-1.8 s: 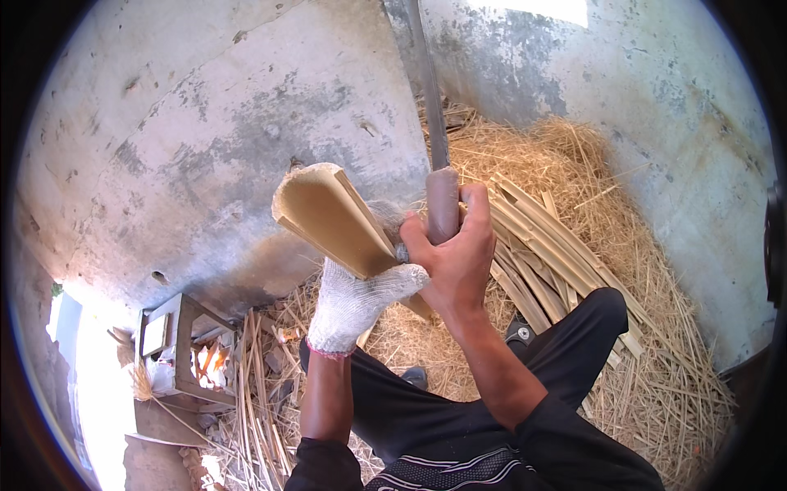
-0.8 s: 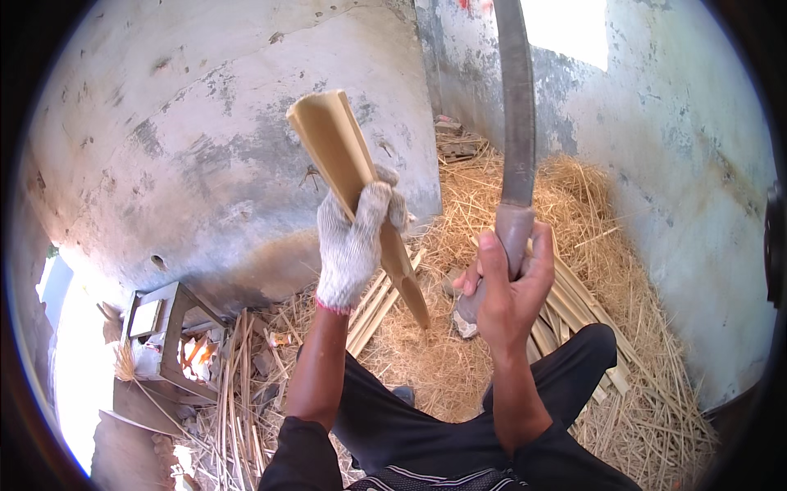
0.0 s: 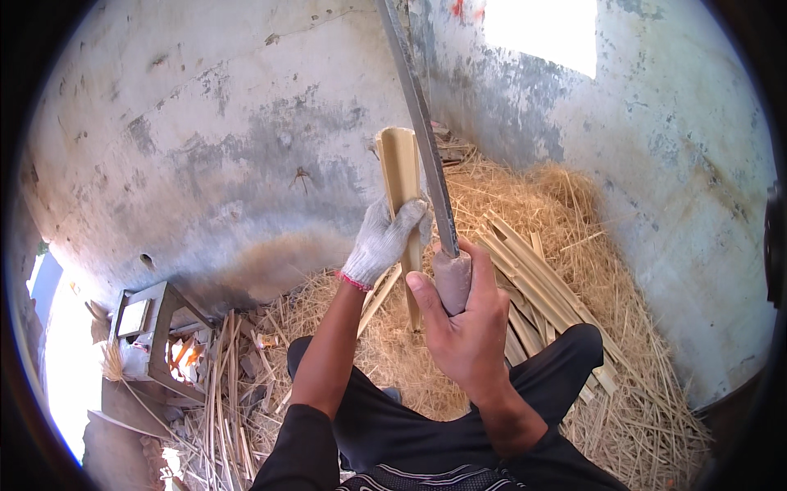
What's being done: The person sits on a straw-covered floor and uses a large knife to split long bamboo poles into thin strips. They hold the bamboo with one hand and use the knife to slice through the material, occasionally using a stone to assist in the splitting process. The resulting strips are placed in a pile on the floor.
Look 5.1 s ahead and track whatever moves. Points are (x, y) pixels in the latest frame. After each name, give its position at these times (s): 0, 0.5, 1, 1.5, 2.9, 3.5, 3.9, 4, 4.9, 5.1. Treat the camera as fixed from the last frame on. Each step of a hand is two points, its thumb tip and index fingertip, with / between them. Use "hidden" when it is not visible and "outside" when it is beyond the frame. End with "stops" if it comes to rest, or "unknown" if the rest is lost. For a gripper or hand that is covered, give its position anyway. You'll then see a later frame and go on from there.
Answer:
large knife with wooden handle: (433, 178) (418, 173) (408, 177) (402, 192) (223, 174) (240, 186) (251, 188) (258, 186) (291, 198) (278, 198)
wide pale split bamboo piece: (405, 215) (411, 215) (406, 207) (402, 211) (344, 235) (352, 238) (361, 237) (363, 233) (343, 229) (330, 232)
flat grey and beige stone: hidden hidden hidden hidden (450, 320) (457, 289) (491, 219) (496, 217) (400, 107) (355, 65)
left hand: (419, 205)/(418, 207) (419, 207)/(421, 212) (396, 227)/(374, 198) (388, 342)/(389, 323) (188, 308)/(229, 328) (210, 277)/(245, 311) (228, 272)/(249, 292) (233, 272)/(251, 287) (280, 315)/(261, 277) (275, 296)/(258, 262)
right hand: (412, 277)/(445, 246) (401, 274)/(436, 245) (398, 276)/(431, 241) (395, 280)/(424, 223) (445, 338)/(465, 329) (459, 297)/(462, 304) (503, 239)/(510, 232) (507, 236)/(516, 232) outside (367, 44)/(407, 18)

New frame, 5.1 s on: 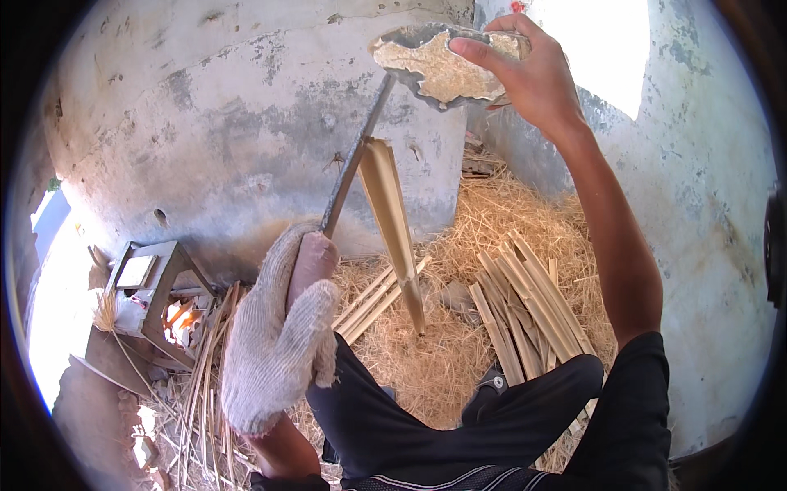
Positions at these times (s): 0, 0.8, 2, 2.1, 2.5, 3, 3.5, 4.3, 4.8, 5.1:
large knife with wooden handle: (344, 182) (321, 177) (380, 194) (387, 216) (409, 225) (398, 251) (441, 279) (448, 292) (470, 297) (496, 323)
wide pale split bamboo piece: (393, 227) (383, 240) (421, 245) (426, 248) (440, 252) (426, 248) (471, 246) (476, 238) (504, 264) (528, 291)
flat grey and beige stone: (445, 65) (456, 19) (450, 83) (449, 86) (560, 55) (513, 140) (494, 180) (478, 194) (551, 112) (495, 258)
left hand: (328, 285)/(304, 244) (303, 258)/(270, 220) (364, 278)/(323, 232) (377, 295)/(338, 244) (381, 301)/(350, 255) (378, 314)/(355, 289) (428, 331)/(407, 314) (449, 341)/(432, 333) (458, 354)/(446, 343) (483, 362)/(470, 358)
right hand: (461, 48)/(495, 31) (471, 4)/outside outside (502, 66)/(521, 43) (564, 26)/(583, 13) (527, 126)/(537, 108) (504, 182)/(513, 156) (499, 203)/(511, 180) (560, 136)/(576, 118) (507, 226)/(507, 202)

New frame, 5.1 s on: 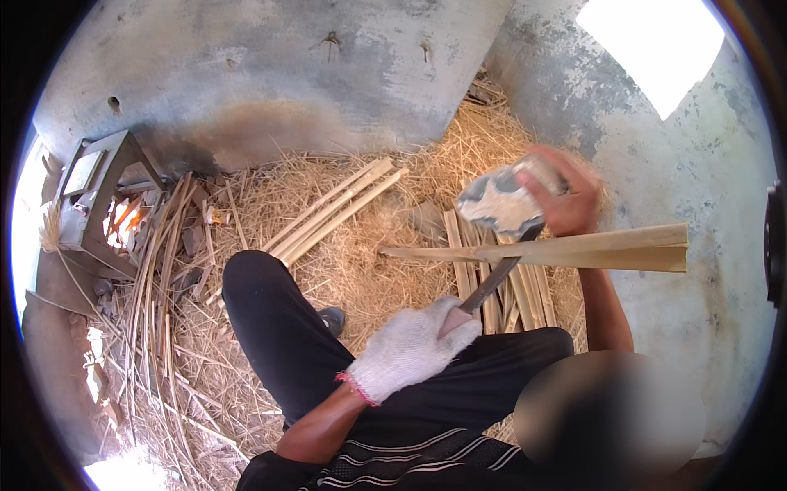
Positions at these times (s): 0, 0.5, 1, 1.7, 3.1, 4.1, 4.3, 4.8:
large knife with wooden handle: (494, 279) (453, 231) (446, 237) (438, 249) (412, 237) (425, 243) (407, 236) (350, 163)
wide pale split bamboo piece: (541, 252) (526, 196) (532, 189) (523, 203) (494, 168) (502, 200) (480, 169) (364, 121)
flat grey and beige stone: (510, 199) (652, 132) (545, 134) (517, 147) (539, 86) (568, 36) (461, 133) (501, 181)
left hand: (472, 325)/(452, 312) (429, 298)/(408, 272) (424, 284)/(403, 265) (423, 296)/(399, 288) (400, 282)/(388, 295) (420, 292)/(400, 311) (421, 276)/(412, 318) (335, 224)/(301, 200)
right hand: (537, 166)/(544, 139) (685, 162)/(681, 153) (554, 173)/(586, 140) (560, 178)/(581, 151) (588, 109)/(622, 99) (583, 61)/(612, 49) (503, 145)/(514, 122) (519, 189)/(534, 178)

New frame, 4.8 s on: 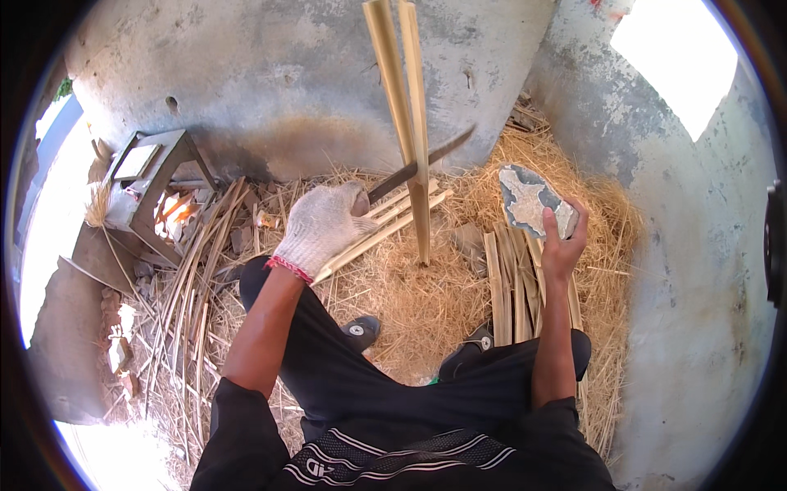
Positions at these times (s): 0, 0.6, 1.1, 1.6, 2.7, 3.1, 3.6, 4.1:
large knife with wooden handle: (400, 178) (476, 218) (489, 223) (466, 236) (456, 241) (448, 253) (462, 259) (432, 255)
wide pale split bamboo piece: (413, 141) (545, 188) (553, 204) (554, 199) (551, 193) (540, 199) (551, 230) (515, 186)
flat grey and beige stone: (535, 203) (623, 205) (645, 201) (582, 226) (508, 227) (545, 168) (526, 206) (496, 234)
left hand: (383, 230)/(354, 207) (430, 231)/(399, 213) (449, 250)/(422, 236) (436, 267)/(421, 263) (416, 273)/(417, 271) (431, 272)/(427, 276) (441, 274)/(443, 274) (424, 272)/(417, 280)
right hand: (551, 210)/(566, 201) (629, 218)/(648, 218) (654, 201)/(669, 197) (590, 226)/(601, 222) (514, 224)/(528, 215) (564, 187)/(581, 181) (555, 213)/(564, 208) (510, 228)/(518, 221)

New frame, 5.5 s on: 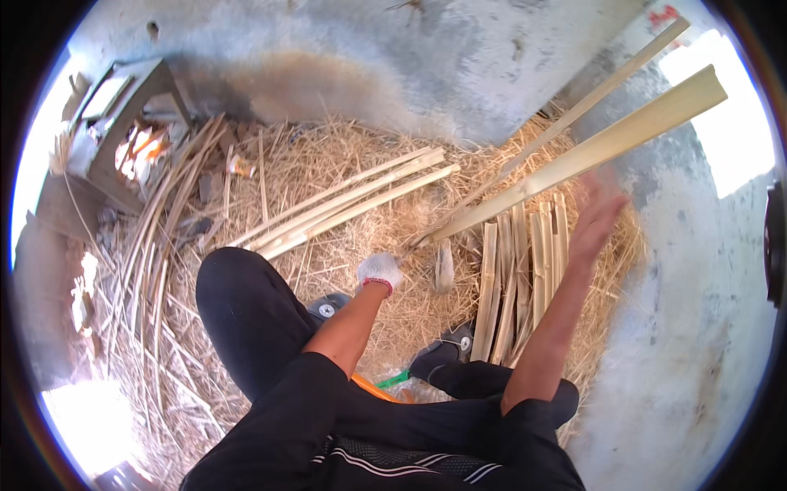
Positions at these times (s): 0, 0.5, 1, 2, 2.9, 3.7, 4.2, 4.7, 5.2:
wide pale split bamboo piece: (572, 163) (605, 217) (553, 339) hidden hidden hidden hidden hidden hidden
narrow bamboo strip: (559, 126) (482, 104) (274, 87) (289, 188) (328, 204) (335, 201) (347, 193) stops
left hand: (405, 269)/(391, 264) (542, 147)/(516, 141) outside/(246, 15) (186, 201)/(210, 200) (265, 234)/(252, 225) (267, 233)/(271, 222) (387, 227)/(386, 232) (407, 228)/(398, 246) (413, 251)/(404, 252)
right hand: (625, 196)/(611, 169) (680, 203)/(619, 197) (650, 406)/(637, 386) (433, 233)/(426, 240) (418, 258)/(417, 270) (413, 244)/(417, 264) (416, 214)/(453, 214) (424, 207)/(459, 205) (428, 216)/(456, 215)

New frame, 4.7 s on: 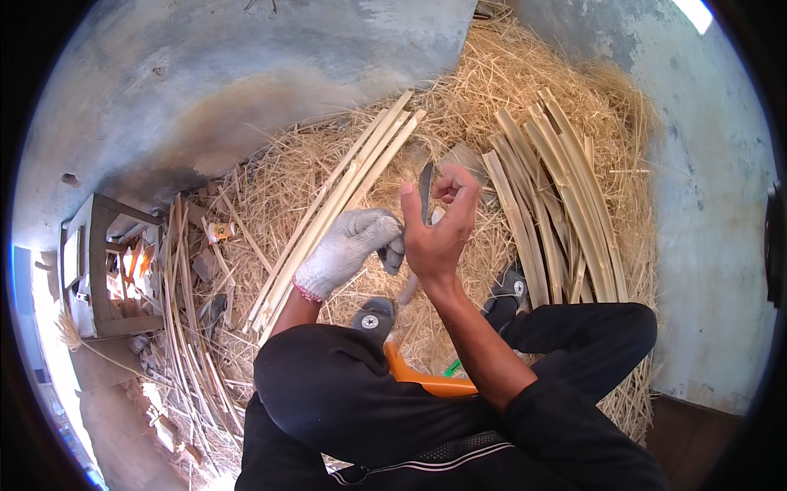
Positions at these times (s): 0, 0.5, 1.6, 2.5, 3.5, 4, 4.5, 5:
large knife with wooden handle: (424, 203) (424, 203) (424, 203) (424, 203) (424, 229) (437, 217) (454, 202) hidden
brownish split bamboo piece: (526, 215) (526, 215) (529, 228) (659, 190) hidden (601, 17) (445, 39) (570, 179)
left hand: (396, 225)/(397, 249) (416, 245)/(408, 250) (287, 196)/(287, 189) unknown
right hand: (403, 190)/(442, 168) (414, 197)/(445, 180) (515, 249)/(524, 232) (641, 66)/(645, 76) (421, 271)/(429, 272) (449, 168)/(463, 128) (469, 225)/(481, 221) (455, 200)/(461, 191)

